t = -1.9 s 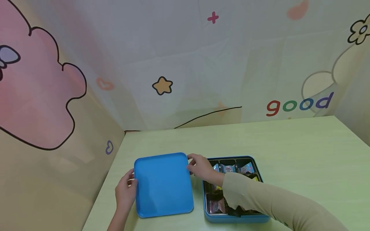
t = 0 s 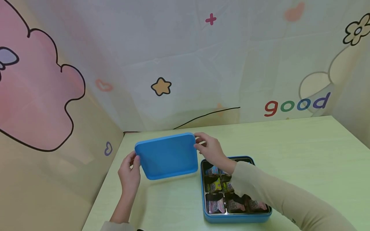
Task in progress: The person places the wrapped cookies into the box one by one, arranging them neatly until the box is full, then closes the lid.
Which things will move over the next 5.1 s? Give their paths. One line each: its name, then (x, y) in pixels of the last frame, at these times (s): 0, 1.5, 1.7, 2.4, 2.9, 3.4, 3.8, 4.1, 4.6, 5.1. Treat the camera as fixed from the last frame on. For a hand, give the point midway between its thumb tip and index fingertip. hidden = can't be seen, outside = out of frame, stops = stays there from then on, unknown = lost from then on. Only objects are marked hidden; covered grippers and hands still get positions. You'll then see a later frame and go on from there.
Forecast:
blue square tin lid: (168, 156) (183, 147) (185, 147) (195, 147) (200, 148) (207, 150) (211, 153) (216, 156) (225, 159) (231, 162)
left hand: (142, 151) (158, 147) (161, 147) (169, 148) (175, 149) (179, 151) (183, 154) (187, 157) (195, 160) (202, 165)
right hand: (195, 138) (210, 133) (213, 134) (222, 135) (229, 138) (237, 143) (241, 146) (244, 149) (252, 153) (260, 158)

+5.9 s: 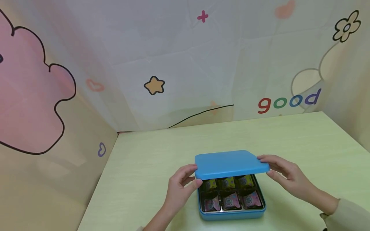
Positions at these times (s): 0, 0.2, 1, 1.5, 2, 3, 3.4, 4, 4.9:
blue square tin lid: (229, 164) (230, 166) (229, 171) (228, 175) (228, 178) (228, 181) stops
left hand: (201, 169) (202, 172) (203, 177) (203, 181) (203, 184) (203, 186) (198, 173) (199, 173) (201, 175)
right hand: (259, 162) (260, 167) (259, 178) (256, 184) (257, 189) (256, 196) (251, 172) (250, 170) (251, 173)

